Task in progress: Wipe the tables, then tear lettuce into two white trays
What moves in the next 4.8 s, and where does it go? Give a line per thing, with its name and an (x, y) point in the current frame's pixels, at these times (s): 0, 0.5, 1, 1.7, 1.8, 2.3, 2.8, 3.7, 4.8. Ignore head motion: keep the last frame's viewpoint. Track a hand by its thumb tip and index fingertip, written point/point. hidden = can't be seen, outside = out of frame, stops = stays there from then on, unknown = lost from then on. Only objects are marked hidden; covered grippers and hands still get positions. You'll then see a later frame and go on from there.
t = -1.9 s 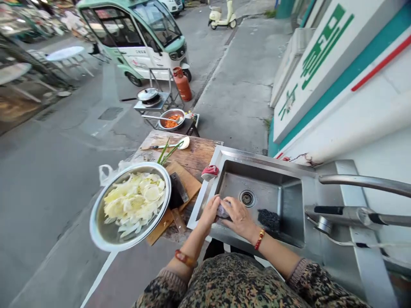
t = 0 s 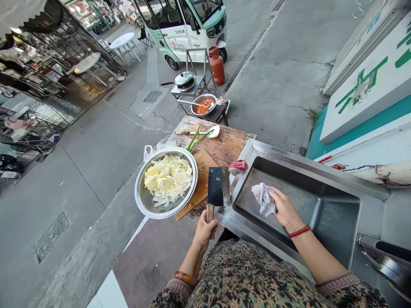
white dishcloth: (263, 198) (312, 232) (407, 267) (392, 287) (377, 269) (370, 259) (379, 262) (393, 268) (377, 259)
cleaver with wooden handle: (217, 189) (256, 179) (310, 199) (313, 200) (314, 200) (316, 198) (319, 197) (331, 201) (333, 203)
left hand: (218, 219)/(214, 214) (245, 209)/(241, 209) (294, 218)/(287, 213) (299, 222)/(292, 212) (300, 223)/(292, 213) (301, 222)/(292, 210) (304, 218)/(297, 208) (313, 221)/(303, 211) (316, 223)/(306, 212)
right hand: (268, 190)/(265, 187) (318, 226)/(310, 214) outside outside/(409, 270) (388, 273)/(392, 255) (374, 258)/(364, 249) (387, 260)/(376, 250) (407, 265)/(391, 256) (386, 255)/(378, 255)

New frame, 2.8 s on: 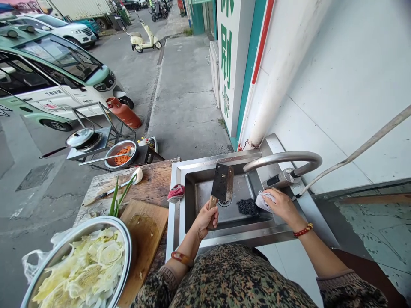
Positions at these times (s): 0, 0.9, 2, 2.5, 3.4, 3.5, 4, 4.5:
white dishcloth: (264, 200) (267, 199) (264, 199) (260, 200) (258, 202) (258, 202) (234, 181) (242, 170)
cleaver with wooden handle: (222, 185) (229, 182) (232, 182) (230, 182) (230, 183) (230, 183) (229, 184) (226, 192)
left hand: (220, 206)/(218, 202) (226, 204)/(223, 201) (230, 203)/(226, 200) (228, 203)/(225, 200) (228, 204)/(225, 200) (228, 203)/(225, 200) (228, 204)/(226, 201) (221, 215)/(218, 212)
right hand: (264, 196)/(261, 194) (268, 192)/(265, 192) (264, 194)/(264, 196) (259, 195)/(260, 198) (257, 196)/(258, 198) (257, 197)/(258, 198) (241, 186)/(236, 181) (243, 171)/(238, 166)

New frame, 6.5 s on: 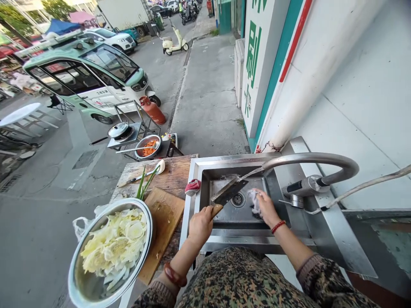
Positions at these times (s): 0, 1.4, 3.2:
white dishcloth: hidden (240, 211) (149, 265)
cleaver with wooden handle: (229, 192) (237, 179) (125, 243)
metal bowl of sliced cabbage: (112, 251) (112, 251) (102, 262)
left hand: (210, 218)/(213, 211) (236, 216)/(233, 212) (109, 292)/(115, 290)

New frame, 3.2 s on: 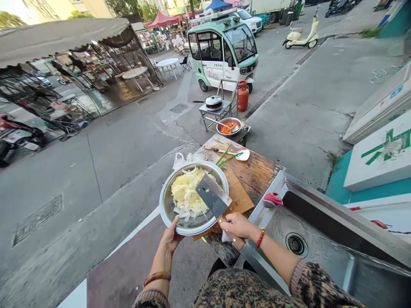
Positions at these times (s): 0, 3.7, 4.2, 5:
white dishcloth: (227, 234) (371, 294) (406, 295) (356, 230)
cleaver with wooden handle: (214, 198) hidden (253, 182) (253, 182)
metal bowl of sliced cabbage: (193, 196) (247, 166) stops
wooden cutting board: (234, 197) hidden (334, 257) (352, 271)
right hand: (222, 224)/(230, 230) (381, 282)/(371, 274) outside/(404, 274) (365, 246)/(359, 232)

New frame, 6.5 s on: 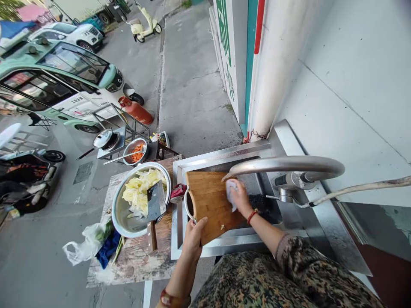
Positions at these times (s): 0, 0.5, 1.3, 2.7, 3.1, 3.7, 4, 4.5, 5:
white dishcloth: (231, 192) (222, 193) (214, 172) (219, 174) (224, 188) (231, 210) (240, 213) (254, 195) (213, 192)
wooden cutting board: hidden (206, 201) (218, 205) (218, 200) (220, 197) (222, 208) (225, 205) (219, 202) (215, 201)
right hand: (230, 190)/(227, 183) (225, 201)/(220, 192) (214, 175)/(207, 172) (226, 181)/(217, 177) unknown

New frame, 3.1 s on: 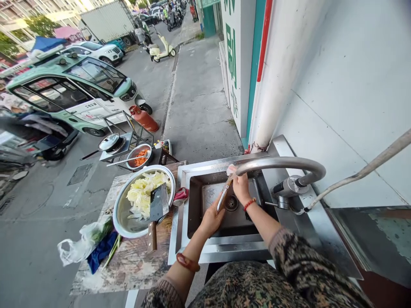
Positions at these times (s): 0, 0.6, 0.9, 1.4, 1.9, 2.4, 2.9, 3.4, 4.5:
white dishcloth: (228, 189) (233, 210) (241, 214) (255, 198) (218, 192) (219, 178) (210, 187) (203, 195) (228, 203)
wooden cutting board: (224, 198) (225, 208) (227, 206) (223, 203) (218, 202) (218, 209) (222, 206) (213, 205) (211, 204)
left hand: (224, 209)/(224, 191) (224, 218)/(219, 198) (214, 214)/(221, 203) (224, 206)/(220, 205) (215, 197)/(220, 196) (218, 192)/(218, 187) (208, 199)/(205, 192) (197, 203)/(193, 196) (203, 207)/(202, 198)

